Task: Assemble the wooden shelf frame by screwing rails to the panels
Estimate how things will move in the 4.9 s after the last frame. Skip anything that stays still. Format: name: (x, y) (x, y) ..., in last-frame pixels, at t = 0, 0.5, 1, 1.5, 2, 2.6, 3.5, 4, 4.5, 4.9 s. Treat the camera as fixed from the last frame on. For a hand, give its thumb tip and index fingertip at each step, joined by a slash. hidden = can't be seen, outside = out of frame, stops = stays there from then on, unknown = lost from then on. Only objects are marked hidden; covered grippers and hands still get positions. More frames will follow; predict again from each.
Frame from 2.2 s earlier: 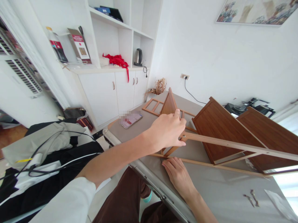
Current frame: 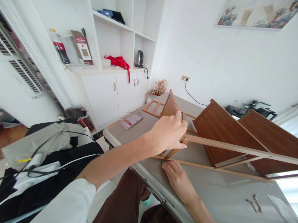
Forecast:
wooden shelf frame with panels: (220, 137) (220, 137) (221, 139) stops

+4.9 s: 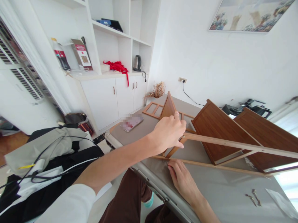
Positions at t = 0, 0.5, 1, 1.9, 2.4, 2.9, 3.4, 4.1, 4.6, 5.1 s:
wooden shelf frame with panels: (218, 136) (225, 139) (225, 139) (222, 137) (221, 136) (218, 135) (218, 135) (211, 133) (208, 133) (208, 133)
small metal screw: (167, 165) hidden hidden hidden (171, 170) (171, 166) (170, 164) (164, 164) stops
left hand: (183, 147)/(178, 127) (182, 148)/(179, 126) (157, 162)/(159, 129) (160, 162)/(164, 150) (159, 162)/(163, 150) (160, 161)/(164, 149) stops
right hand: (171, 168)/(168, 167) (164, 153)/(169, 153) (166, 150)/(166, 150) (165, 160)/(166, 149) (176, 172)/(172, 173) (171, 168)/(171, 169) (173, 168)/(171, 166) (167, 167)/(164, 168) (163, 168)/(160, 169) (168, 166)/(168, 167)

